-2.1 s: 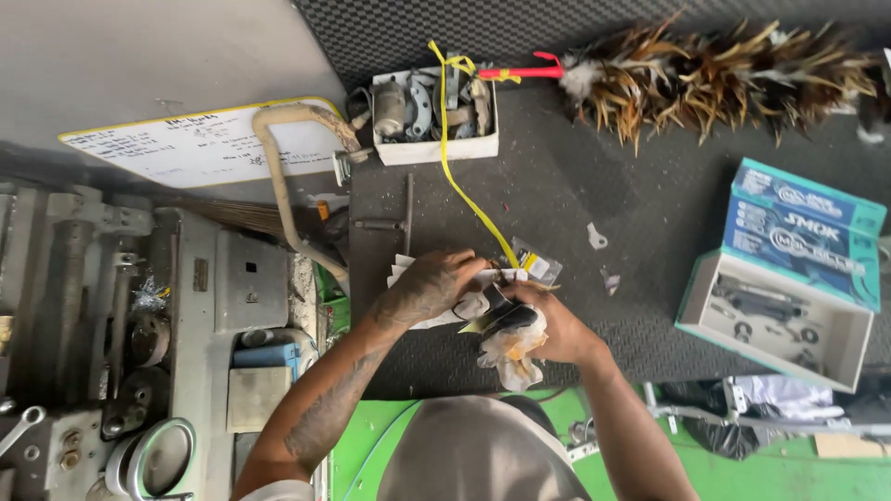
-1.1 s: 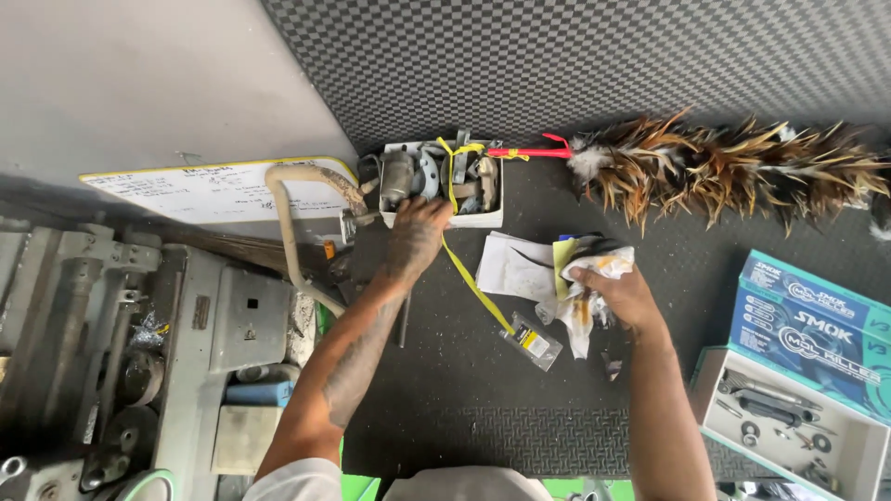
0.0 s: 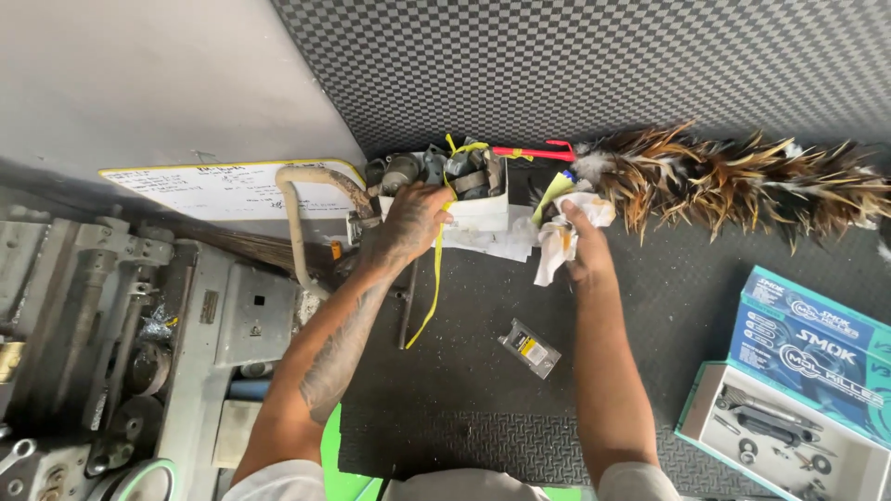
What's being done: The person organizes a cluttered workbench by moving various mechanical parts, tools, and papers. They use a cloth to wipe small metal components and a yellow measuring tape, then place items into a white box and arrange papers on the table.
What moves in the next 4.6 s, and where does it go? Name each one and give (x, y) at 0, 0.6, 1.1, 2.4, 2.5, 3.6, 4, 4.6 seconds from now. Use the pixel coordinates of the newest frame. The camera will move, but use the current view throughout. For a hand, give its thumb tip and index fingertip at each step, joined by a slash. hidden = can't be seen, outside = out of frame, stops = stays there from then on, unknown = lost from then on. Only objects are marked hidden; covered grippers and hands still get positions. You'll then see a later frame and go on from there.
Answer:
bunch of crumpled tissue and scraps: (571, 223) (574, 236) (569, 246) (597, 229) (612, 250) hidden hidden hidden
white box of metal parts: (444, 189) (442, 206) stops
yellow strap: (439, 248) (437, 273) (437, 272) (439, 280) (437, 282) (445, 273) stops
metal T-handle wrench: (408, 296) (408, 296) (408, 296) (408, 296) (408, 296) (407, 373) (365, 435) outside
left hand: (450, 221)/(452, 210) (448, 243)/(444, 241) (447, 241)/(443, 236) (448, 252)/(446, 245) (447, 252)/(448, 244) (398, 369)/(408, 363) (380, 429)/(368, 410) outside
right hand: (564, 201)/(559, 208) (586, 209)/(577, 218) (572, 223)/(578, 226) (621, 213)/(598, 206) (647, 231)/(622, 225) unknown

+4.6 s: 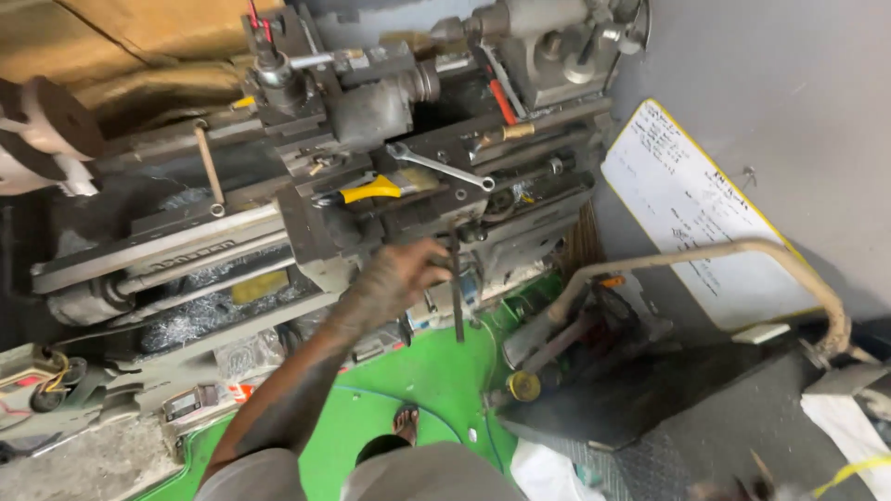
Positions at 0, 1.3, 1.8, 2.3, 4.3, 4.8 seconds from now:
bunch of crumpled tissue and scraps: hidden (668, 321) (658, 395) (650, 455) hidden hidden
metal T-handle wrench: (455, 283) (561, 180) hidden hidden hidden hidden
left hand: (453, 283)/(451, 262) (555, 171)/(543, 165) (549, 170)/(547, 176) (547, 196)/(538, 200) outside outside
right hand: (790, 403)/(749, 430) (694, 297)/(678, 298) unknown

